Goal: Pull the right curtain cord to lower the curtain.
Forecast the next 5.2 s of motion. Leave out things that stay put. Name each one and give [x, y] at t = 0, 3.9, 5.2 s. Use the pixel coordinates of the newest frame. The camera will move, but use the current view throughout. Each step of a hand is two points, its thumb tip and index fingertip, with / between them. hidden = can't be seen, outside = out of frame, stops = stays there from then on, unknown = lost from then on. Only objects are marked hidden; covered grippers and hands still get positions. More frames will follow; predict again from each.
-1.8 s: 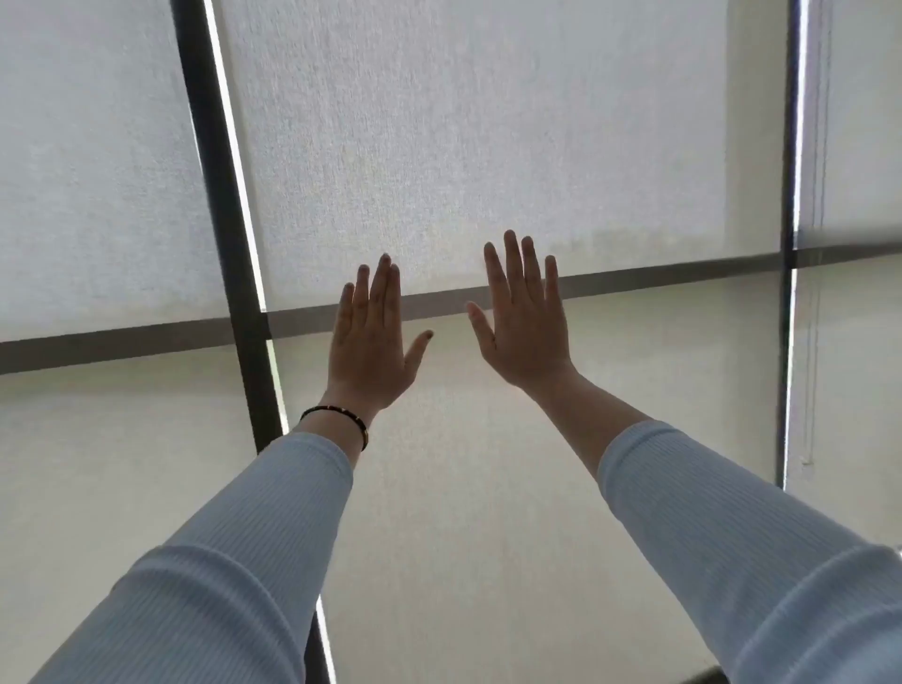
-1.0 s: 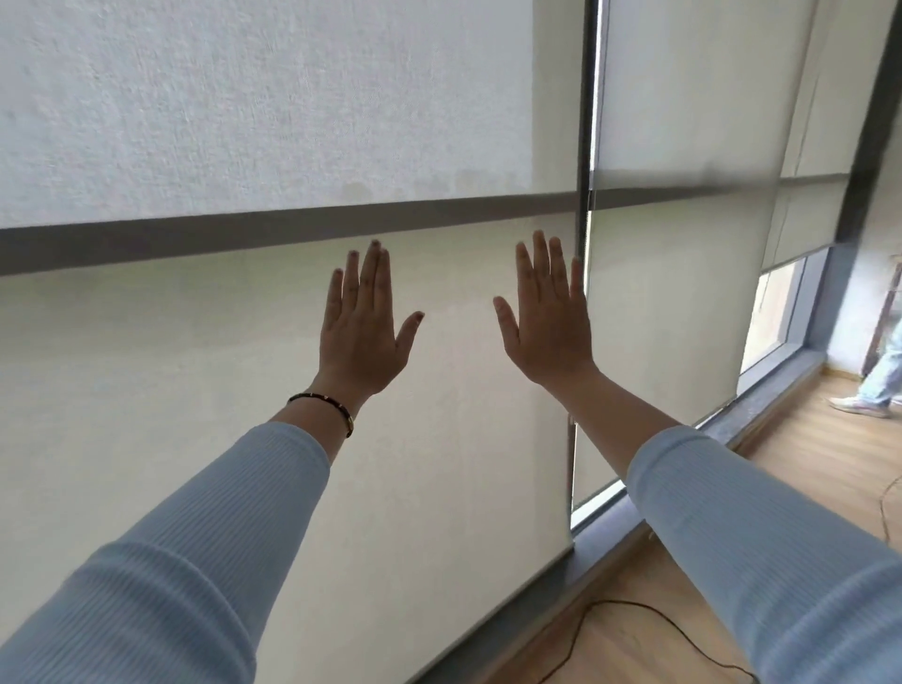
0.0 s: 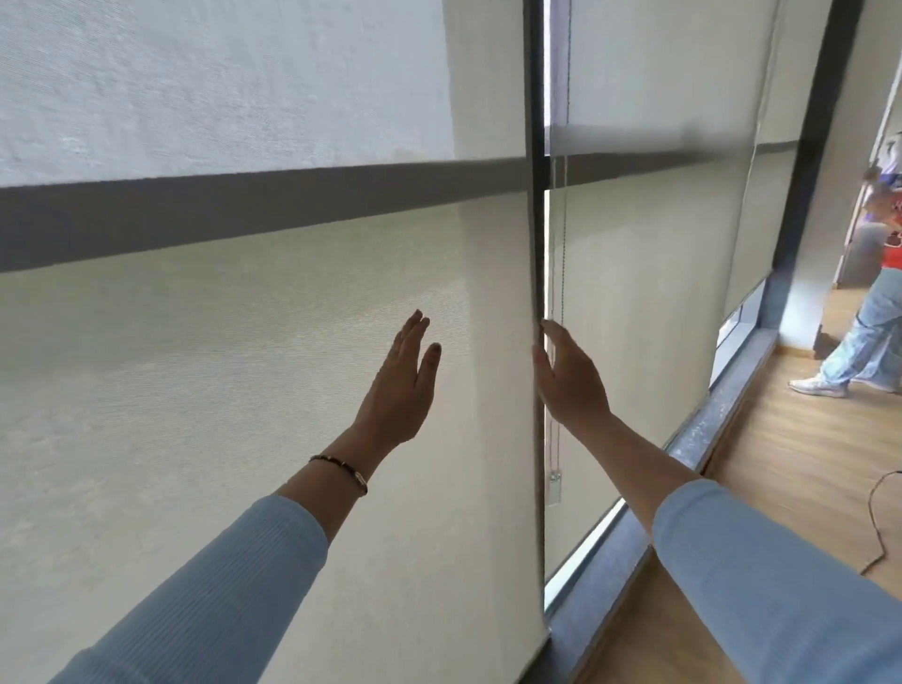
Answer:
grey roller blind with small label: [268, 338] [355, 196] [334, 91]
white beaded blind cord: [558, 268] [510, 196] [486, 207]
left hand: [435, 348]/[425, 319] [495, 159]/[500, 212] outside/[506, 44]
right hand: [540, 345]/[544, 322] [501, 371]/[477, 363] [482, 234]/[492, 253]

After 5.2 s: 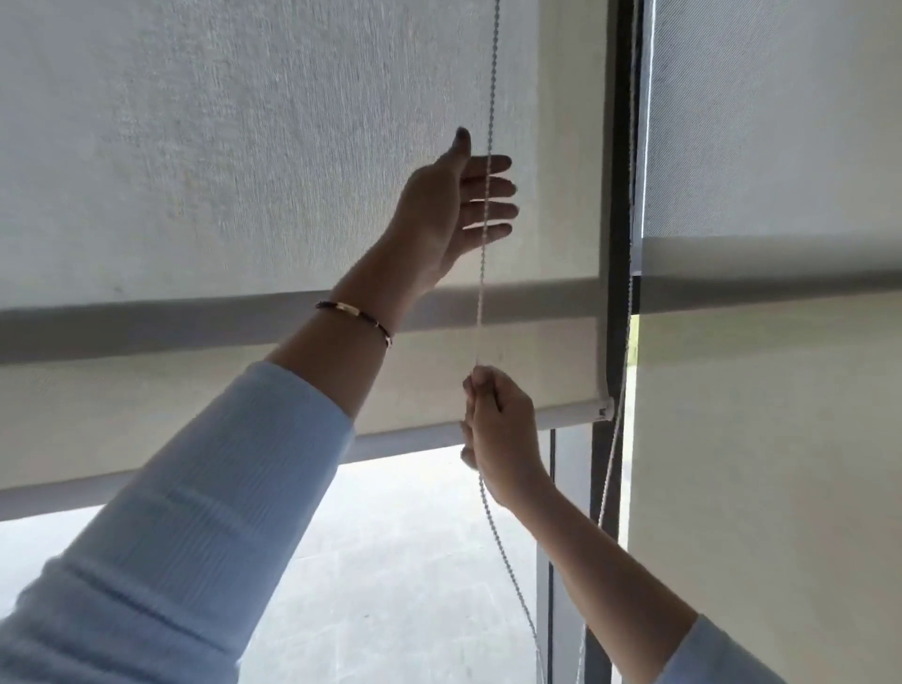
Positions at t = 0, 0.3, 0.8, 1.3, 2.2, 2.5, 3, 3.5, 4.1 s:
grey roller blind with small label: [303, 233] [312, 217] [314, 196] [328, 189] [312, 168] [308, 172] [293, 169] [268, 166] [268, 166]
white beaded blind cord: [479, 346] [479, 338] [471, 340] [478, 346] [483, 350] [477, 357] [486, 363] [474, 373] [554, 312]
left hand: [460, 139]/[507, 175] [486, 167]/[476, 227] [463, 242]/[447, 300] [472, 286]/[453, 345] [481, 339]/[468, 402] [470, 344]/[465, 413] [480, 357]/[474, 427] [470, 342]/[453, 407] [415, 383]/[407, 354]
right hand: [475, 374]/[469, 401] [474, 432]/[475, 469] [472, 491]/[472, 522] [482, 532]/[480, 558] [483, 569]/[485, 602] [483, 590]/[476, 609] [487, 599]/[484, 622] [530, 483]/[561, 471] [495, 440]/[514, 386]

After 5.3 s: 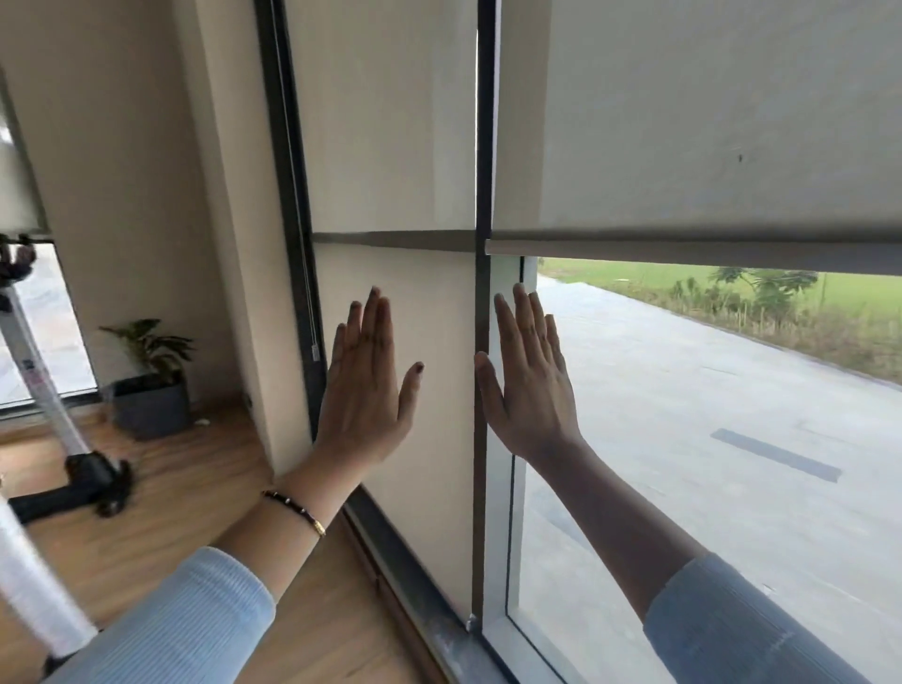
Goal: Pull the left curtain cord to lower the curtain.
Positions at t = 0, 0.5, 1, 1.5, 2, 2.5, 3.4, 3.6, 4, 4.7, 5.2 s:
grey roller blind: [395, 268] [395, 268] [395, 268] [395, 268] [395, 268] [395, 268] [395, 268] [395, 268] [395, 268] [264, 268] [256, 265]
white beaded blind cord: [300, 197] [300, 197] [300, 197] [300, 197] [300, 197] [300, 197] [301, 267] [287, 269] [269, 270] [265, 265] [281, 276]
left hand: [418, 363]/[380, 302] [321, 319]/[294, 283] [258, 297]/[235, 271] [243, 287]/[230, 267] [237, 276]/[229, 263] [251, 265]/[259, 268] [289, 260]/[294, 262] [278, 243]/[281, 249] [268, 237]/[265, 247] [253, 244]/[253, 256] [260, 242]/[257, 231]
right hand: [483, 350]/[501, 297] [353, 311]/[365, 279] [279, 294]/[290, 271] [264, 285]/[273, 268] [254, 273]/[262, 259] [293, 271]/[296, 268] [298, 286]/[293, 289] [283, 290]/[273, 290] [278, 290]/[269, 291] [283, 282]/[274, 279] [275, 303]/[264, 300]

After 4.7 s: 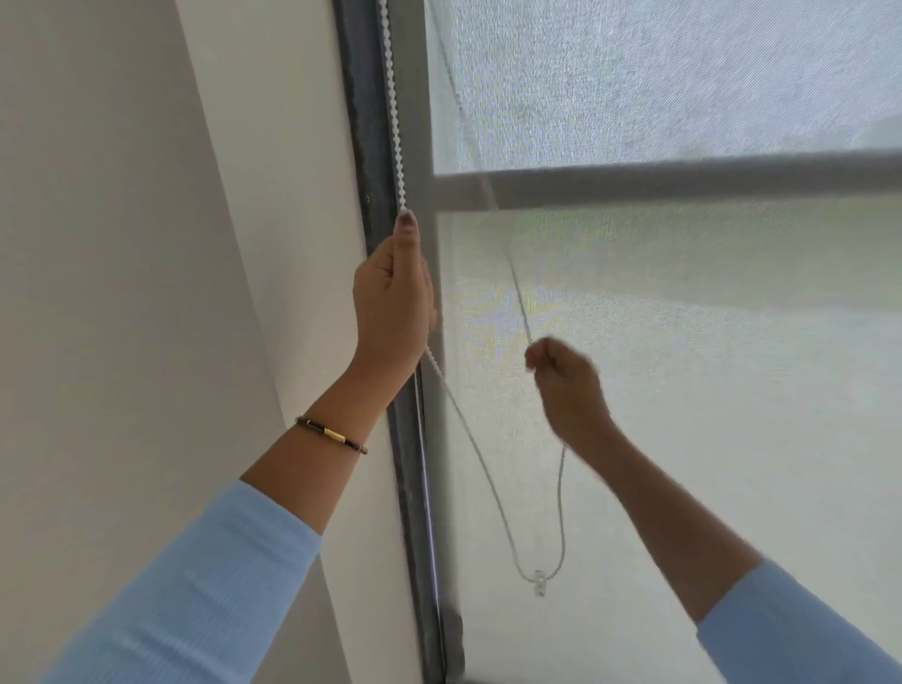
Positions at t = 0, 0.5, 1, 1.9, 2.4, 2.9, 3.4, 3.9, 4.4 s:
grey roller blind: [662, 338] [679, 334] [699, 301] [737, 263] [737, 263] [721, 257] [703, 272] [691, 262] [677, 283]
white beaded blind cord: [472, 324] [502, 351] [477, 318] [541, 283] [516, 277] [480, 273] [431, 291] [464, 278] [483, 282]
left hand: [406, 221]/[403, 291] [432, 204]/[401, 138] [448, 57]/[453, 73] [462, 115]/[497, 156] [511, 159]/[500, 162] [461, 113]/[450, 196] [390, 175]/[384, 259] [483, 455]/[469, 514] [475, 425]/[517, 432]
right hand: [544, 372]/[531, 375] [520, 471]/[515, 484] [501, 522]/[507, 548] [564, 508]/[553, 519] [522, 501]/[518, 523] [501, 507]/[497, 532] [567, 299]/[523, 283] [457, 61]/[416, 86] [495, 155]/[476, 142]

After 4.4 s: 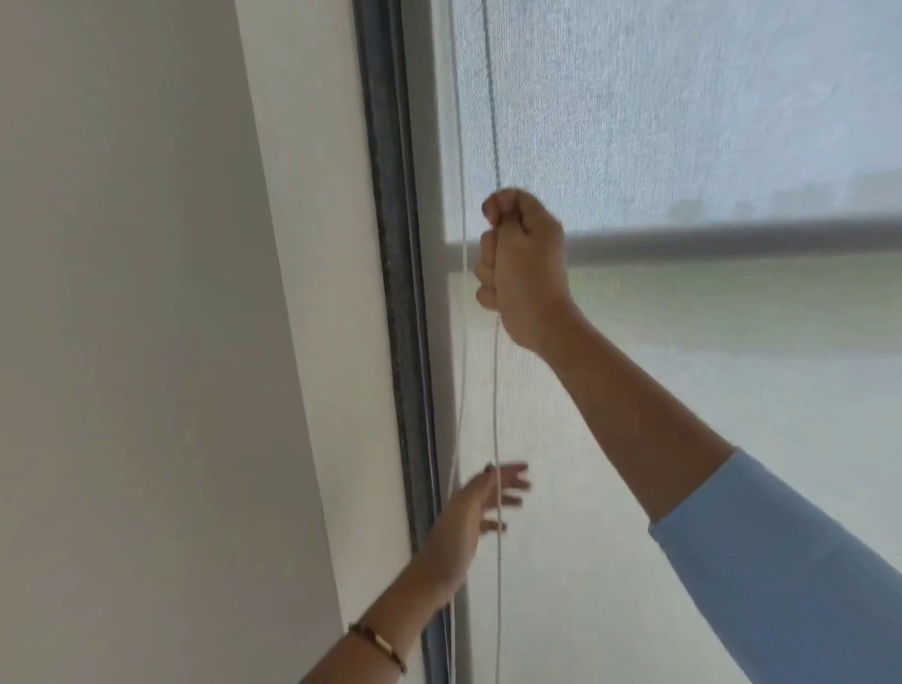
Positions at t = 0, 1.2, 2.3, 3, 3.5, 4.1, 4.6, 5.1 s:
grey roller blind: [669, 338] [659, 290] [665, 248] [680, 215] [688, 192] [674, 169] [682, 131] [693, 125]
white beaded blind cord: [496, 338] [450, 337] [479, 341] [466, 334] [473, 323] [516, 314] [484, 311] [486, 319]
left hand: [492, 471]/[531, 479] [437, 261]/[447, 283] [494, 533]/[501, 564] [440, 178]/[494, 192] [437, 37]/[481, 88] [474, 34]/[463, 102] [483, 255]/[484, 314] [489, 314]/[486, 375]
right hand: [505, 233]/[490, 225] [503, 559]/[475, 522] [479, 349]/[470, 378] [476, 501]/[474, 535] outside [461, 536]/[456, 537] [496, 430]/[475, 412] [509, 260]/[473, 264]

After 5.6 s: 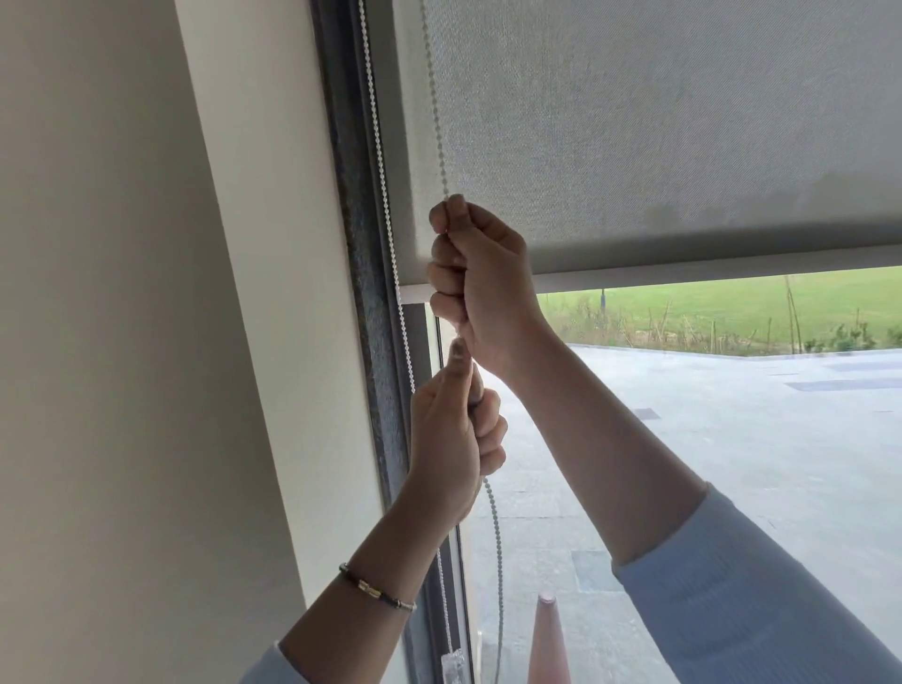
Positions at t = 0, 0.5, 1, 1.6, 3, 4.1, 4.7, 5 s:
grey roller blind: [648, 144] [654, 139] [661, 138] [661, 138] [610, 153] [632, 133] [628, 135] [624, 137]
white beaded blind cord: [459, 338] [467, 344] [467, 345] [449, 348] [407, 355] [425, 352] [428, 354] [434, 352]
left hand: [465, 344]/[462, 405] [476, 360]/[474, 420] [475, 360]/[476, 420] [462, 351]/[482, 381] [398, 367]/[402, 416] [412, 423]/[418, 489] [422, 434]/[424, 497] [433, 415]/[437, 472]
right hand: [451, 204]/[441, 233] [457, 221]/[452, 248] [459, 223]/[453, 249] [486, 275]/[465, 258] [435, 364]/[428, 389] [457, 339]/[442, 353] [455, 332]/[439, 347] [460, 348]/[445, 365]

